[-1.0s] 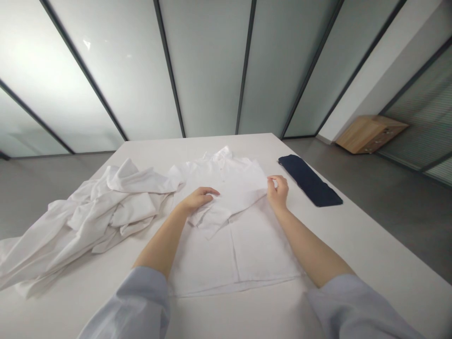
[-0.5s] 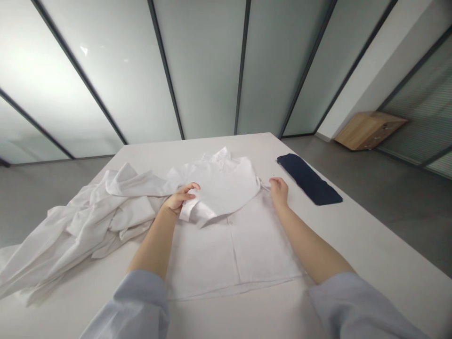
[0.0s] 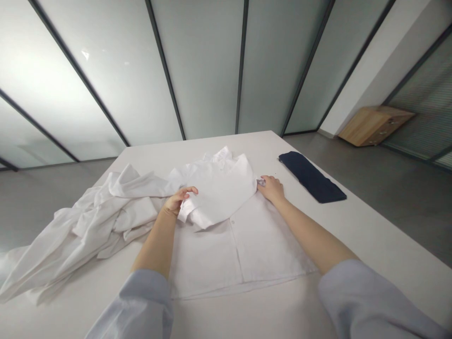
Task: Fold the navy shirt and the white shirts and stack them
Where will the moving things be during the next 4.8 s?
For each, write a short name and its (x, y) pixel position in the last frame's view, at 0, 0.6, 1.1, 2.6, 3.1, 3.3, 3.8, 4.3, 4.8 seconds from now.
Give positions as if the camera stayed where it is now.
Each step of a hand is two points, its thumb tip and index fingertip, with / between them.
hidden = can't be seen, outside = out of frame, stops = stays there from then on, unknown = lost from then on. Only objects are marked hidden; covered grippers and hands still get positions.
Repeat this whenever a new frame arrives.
left hand: (190, 198)/(195, 194) (196, 205)/(205, 186) (195, 206)/(199, 181) (206, 204)/(204, 194) (206, 205)/(204, 195) (207, 205)/(204, 194) (207, 204)/(204, 193) stops
right hand: (258, 185)/(260, 179) (271, 180)/(268, 177) (270, 179)/(268, 178) (252, 163)/(253, 168) (251, 162)/(255, 161) (242, 170)/(245, 164) (261, 167)/(260, 169) (272, 180)/(272, 182) (274, 180)/(272, 180)

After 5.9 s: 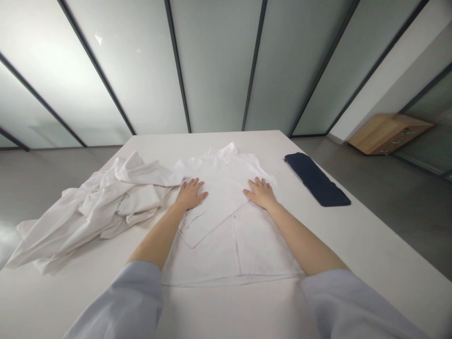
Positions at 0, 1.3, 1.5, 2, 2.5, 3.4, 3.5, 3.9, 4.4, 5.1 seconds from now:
left hand: (206, 193)/(203, 183) (188, 180)/(188, 176) (173, 172)/(173, 168) (130, 169)/(130, 168) (225, 185)/(226, 177) (217, 195)/(220, 195) (217, 195)/(221, 196) (224, 204)/(219, 179) (207, 195)/(209, 180) (199, 189)/(197, 174)
right hand: (244, 191)/(248, 181) (246, 190)/(248, 182) (246, 190)/(248, 182) (245, 190)/(248, 183) (247, 189)/(248, 182) (241, 185)/(243, 181) (238, 182)/(241, 175) (251, 173)/(245, 167) (277, 201)/(275, 205) (275, 204)/(269, 204)

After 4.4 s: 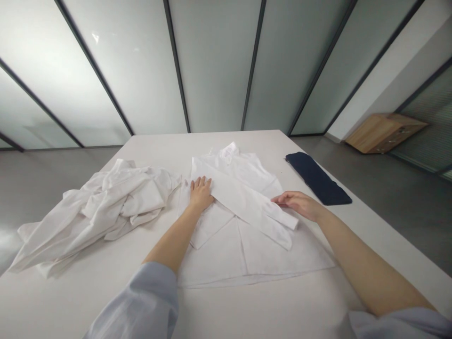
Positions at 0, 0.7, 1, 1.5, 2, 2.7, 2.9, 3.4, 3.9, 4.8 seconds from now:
white button-up shirt: (234, 207) (235, 208) (234, 207) (233, 207) (232, 207) (232, 208) (231, 209) (230, 207) (232, 207) (233, 216)
left hand: (209, 195)/(211, 180) (201, 189)/(199, 175) (192, 187)/(195, 180) (183, 185)/(186, 180) (187, 175)/(188, 175) (187, 167)/(187, 168) (189, 167)/(189, 164) (215, 187)/(205, 177) stops
right hand: (281, 201)/(278, 204) (278, 204)/(272, 204) (275, 206)/(270, 203) (275, 203)/(271, 201) (262, 191)/(258, 188) (263, 191)/(259, 192) (263, 192)/(259, 192) (255, 186)/(255, 179) (255, 184)/(258, 176) (247, 185)/(250, 176)

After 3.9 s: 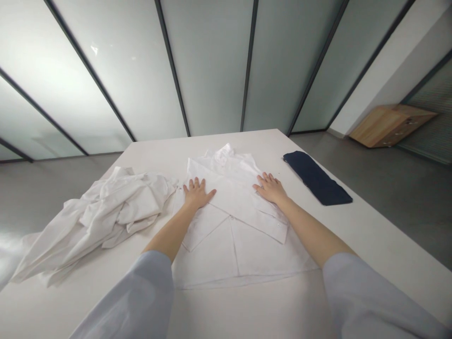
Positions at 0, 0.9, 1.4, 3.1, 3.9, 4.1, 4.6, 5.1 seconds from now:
white button-up shirt: (230, 209) (232, 219) (232, 224) (232, 237) (231, 241) (231, 242) (230, 240) (230, 234)
left hand: (214, 190)/(203, 180) (212, 189)/(203, 179) (210, 194)/(202, 184) (202, 167)/(207, 170) (214, 176)/(206, 167) (219, 181)/(207, 173) (216, 181)/(206, 172) (222, 197)/(211, 186)
right hand: (253, 186)/(256, 177) (245, 186)/(248, 177) (244, 191)/(247, 181) (241, 166)/(237, 169) (233, 170)/(235, 164) (226, 179)/(230, 170) (227, 178)/(234, 169) (235, 179)/(234, 178)

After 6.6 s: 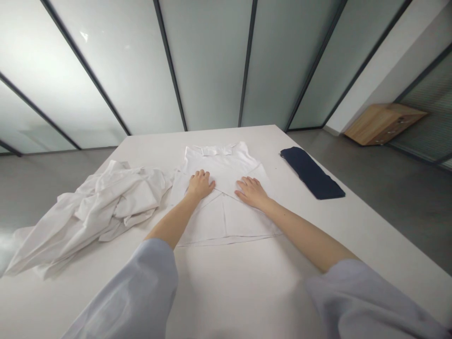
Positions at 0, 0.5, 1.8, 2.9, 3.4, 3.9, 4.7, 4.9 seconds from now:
left hand: (214, 181)/(208, 177) (201, 201)/(200, 192) (209, 203)/(201, 189) (223, 211)/(226, 209) (218, 214)/(224, 209) (189, 213)/(199, 206) (160, 196)/(165, 193) (160, 166)/(164, 164)
right hand: (236, 191)/(237, 183) (249, 198)/(247, 190) (245, 201)/(243, 191) (234, 225)/(231, 209) (248, 210)/(236, 207) (271, 204)/(261, 201) (299, 186)/(296, 187) (296, 161)/(295, 161)

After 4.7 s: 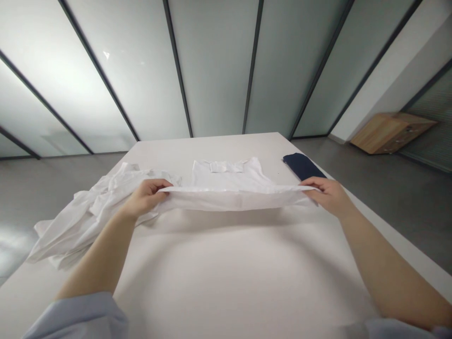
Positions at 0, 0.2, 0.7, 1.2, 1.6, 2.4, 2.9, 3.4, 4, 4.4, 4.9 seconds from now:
white button-up shirt: (230, 190) (230, 186) (230, 192) (229, 199) (229, 192) (227, 191) (227, 192) (227, 176) stops
left hand: (167, 194)/(172, 193) (169, 167)/(172, 165) (191, 182)/(191, 178) (185, 176)/(186, 178) (189, 170)/(189, 171) (220, 182)/(213, 173) (225, 200)/(213, 191) (223, 180)/(216, 180) (218, 187)/(206, 179) (206, 190)/(199, 182) (204, 194)/(194, 185)
right hand: (301, 189)/(298, 190) (296, 164)/(296, 165) (265, 177)/(263, 177) (273, 175)/(270, 173) (266, 167)/(265, 165) (242, 177)/(246, 170) (240, 192)/(240, 185) (230, 180)/(232, 181) (239, 187)/(245, 179) (253, 187)/(257, 179) (258, 185)/(261, 179)

